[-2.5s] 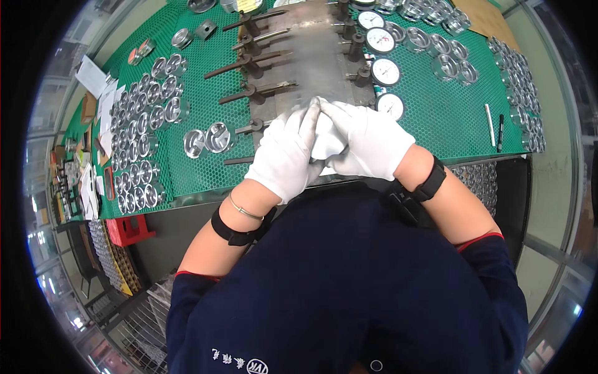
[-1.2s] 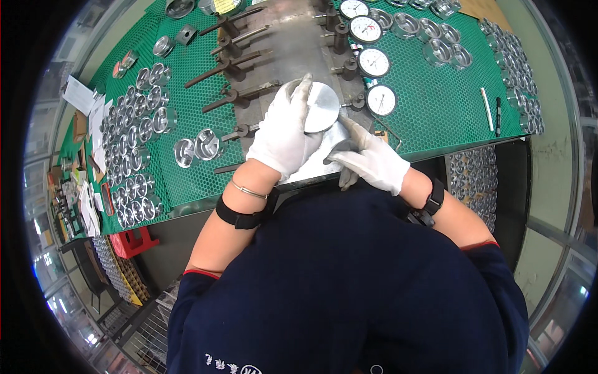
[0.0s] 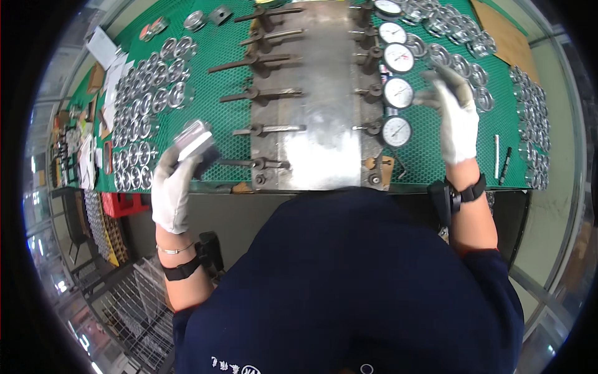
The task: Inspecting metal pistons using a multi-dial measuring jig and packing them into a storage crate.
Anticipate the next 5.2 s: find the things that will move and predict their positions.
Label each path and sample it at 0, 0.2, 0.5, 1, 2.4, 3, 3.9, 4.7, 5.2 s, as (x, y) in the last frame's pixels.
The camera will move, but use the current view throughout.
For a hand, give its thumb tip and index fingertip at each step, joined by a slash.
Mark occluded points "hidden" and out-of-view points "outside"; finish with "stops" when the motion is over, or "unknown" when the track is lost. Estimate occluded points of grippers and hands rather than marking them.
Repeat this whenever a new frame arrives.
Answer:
silver metal piston: (429, 85) (442, 82) stops
silver metal piston: (195, 146) (278, 152) (324, 142) (334, 126) (412, 80) (419, 74) stops
silver metal piston: (194, 137) (194, 137) (194, 137) (194, 137) (196, 133) (252, 147) (334, 126) (337, 139) (481, 126)
left hand: (192, 153)/(194, 140) (249, 156)/(265, 135) (308, 159)/(307, 114) (328, 147)/(335, 94) (206, 149)/(198, 127) (223, 133)/(234, 113) (330, 147)/(332, 93) (327, 144)/(330, 101) (192, 140)/(199, 123)
right hand: (431, 90)/(434, 70) (333, 184)/(320, 108) (330, 167)/(332, 109) (342, 173)/(351, 140) (411, 91)/(414, 85) (353, 152)/(343, 105) (342, 171)/(353, 134) (341, 173)/(348, 137) (485, 126)/(481, 127)

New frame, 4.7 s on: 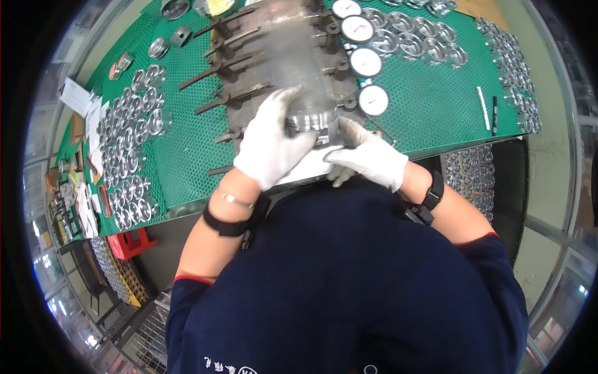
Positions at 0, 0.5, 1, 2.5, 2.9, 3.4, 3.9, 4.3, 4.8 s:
silver metal piston: (312, 122) (460, 81) stops
silver metal piston: (147, 210) (147, 210) (147, 210) (147, 210) (147, 210) (147, 210) (156, 210) (177, 196) (197, 193)
silver metal piston: (137, 187) (137, 187) (137, 187) (137, 187) (137, 187) (137, 187) (142, 188) (155, 175) (165, 170)
silver metal piston: (126, 193) (126, 193) (126, 193) (126, 193) (126, 193) (126, 193) (131, 194) (143, 188) (151, 180)
pair of silver metal pistons: (147, 79) (147, 79) (147, 79) (150, 76) (156, 78) (180, 110) stops
left hand: (306, 130)/(298, 87) (175, 159)/(179, 143) (161, 140)/(147, 129) (147, 93)/(152, 82) (154, 88)/(158, 86) (174, 126)/(178, 119) (151, 207)/(144, 191) (166, 197)/(159, 184) (135, 160)/(127, 149)
right hand: (326, 155)/(327, 119) (463, 81)/(460, 83) (468, 111)/(466, 105) (467, 191)/(478, 184) (453, 213)/(464, 204) (457, 170)/(463, 160) (460, 149)/(465, 138) (454, 145)/(462, 138) (458, 165)/(465, 157)

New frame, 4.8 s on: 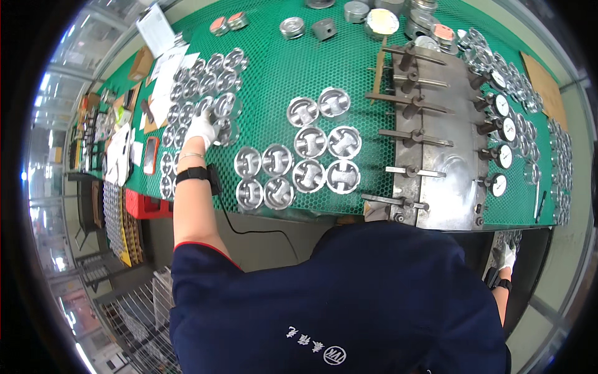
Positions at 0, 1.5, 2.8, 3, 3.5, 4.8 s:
silver metal piston: (278, 193) (274, 188) (451, 174) (452, 171) hidden (520, 170)
bunch of four silver metal pistons: (216, 119) (264, 108) stops
left hand: (220, 126)/(213, 110) (294, 199)/(282, 194) (453, 199)/(469, 156) (454, 193)/(472, 153) unknown
right hand: (504, 243)/(509, 238) (535, 173)/(539, 160) (467, 221)/(460, 191) (462, 216)/(461, 185) (457, 214)/(463, 181) (522, 174)/(521, 168)

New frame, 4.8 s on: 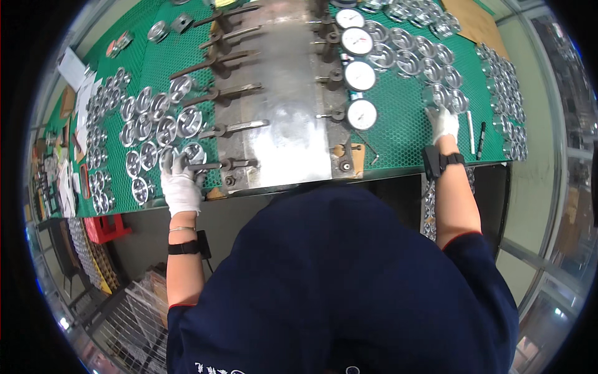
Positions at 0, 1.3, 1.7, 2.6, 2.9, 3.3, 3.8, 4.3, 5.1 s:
silver metal piston: (192, 155) (293, 124) (293, 117) (409, 106) (408, 96) (409, 93) (409, 88) stops
silver metal piston: (169, 158) (169, 158) (169, 158) (169, 162) (170, 164) (167, 177) (287, 141) (296, 118) (294, 117)
left hand: (196, 180)/(189, 172) (292, 148)/(285, 94) (293, 139)/(288, 86) (185, 147)/(174, 127) (180, 180)/(174, 172) (166, 177)/(172, 171) (269, 160)/(263, 125) (294, 140)/(290, 88) (296, 135)/(286, 88)
right hand: (435, 99)/(436, 95) (311, 169)/(318, 134) (308, 162)/(317, 128) (411, 108)/(399, 106) (408, 99)/(412, 96) (396, 95)/(407, 73) (298, 164)/(287, 107) (307, 167)/(315, 137) (305, 162)/(313, 127)

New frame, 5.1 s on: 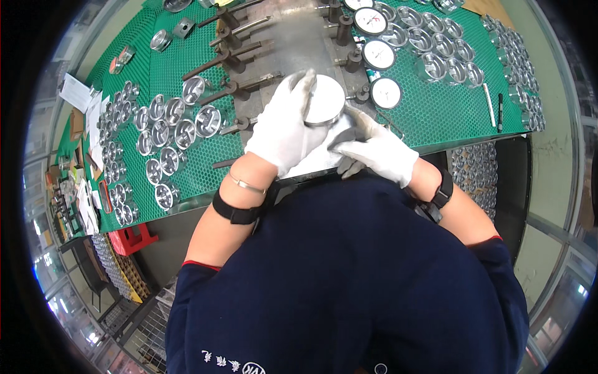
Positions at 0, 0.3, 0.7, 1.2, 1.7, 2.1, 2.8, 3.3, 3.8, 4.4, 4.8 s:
silver metal piston: (322, 101) (438, 103) (415, 73) (411, 69) (406, 64) stops
silver metal piston: (185, 134) (186, 133) (188, 132) (218, 146) (317, 123) (323, 103) (322, 100) (431, 111) (472, 103) (483, 104) (483, 104)
silver metal piston: (207, 122) (207, 122) (207, 122) (207, 122) (207, 122) (207, 122) (207, 122) (207, 122) (209, 120) (249, 134) (315, 127)
left hand: (326, 119)/(311, 71) (229, 124)/(213, 95) (199, 150)/(191, 127) (202, 150)/(201, 118) (320, 147)/(310, 91) (327, 125)/(316, 71) (326, 121)/(313, 67) (191, 88)/(196, 71) (218, 130)/(214, 114) (217, 138)/(218, 132) (309, 150)/(297, 99)
right hand: (338, 146)/(341, 110) (445, 88)/(425, 79) (416, 73)/(414, 76) (373, 102)/(368, 66) (333, 144)/(324, 86) (341, 148)/(345, 110) (336, 149)/(345, 111) (433, 112)/(426, 96) (468, 103)/(475, 100) (340, 137)/(336, 84) (328, 147)/(313, 88)

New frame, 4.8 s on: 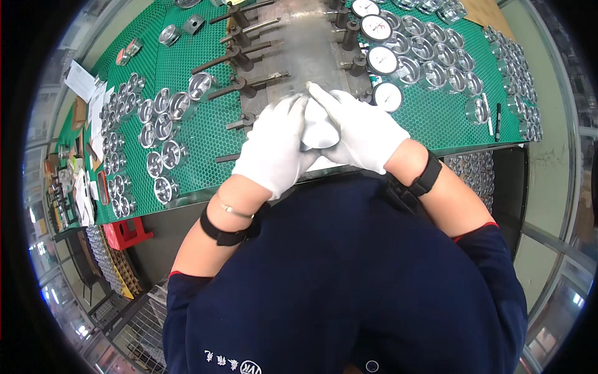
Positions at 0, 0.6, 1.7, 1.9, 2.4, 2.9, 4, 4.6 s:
silver metal piston: (319, 124) (326, 102) (450, 96) (456, 108) (457, 107) stops
silver metal piston: (171, 154) (171, 154) (171, 153) (171, 153) (180, 154) (316, 132) (327, 100) (341, 128)
left hand: (311, 148)/(302, 98) (326, 123)/(321, 72) (184, 114)/(170, 102) (188, 158)/(172, 138) (171, 145)/(163, 138) (282, 137)/(284, 95) (324, 122)/(317, 71) (315, 135)/(316, 108)
right hand: (329, 146)/(318, 88) (341, 144)/(348, 108) (461, 98)/(454, 88) (460, 107)/(455, 108) (459, 97)/(470, 85) (319, 154)/(314, 94) (341, 147)/(347, 107) (342, 147)/(338, 113)

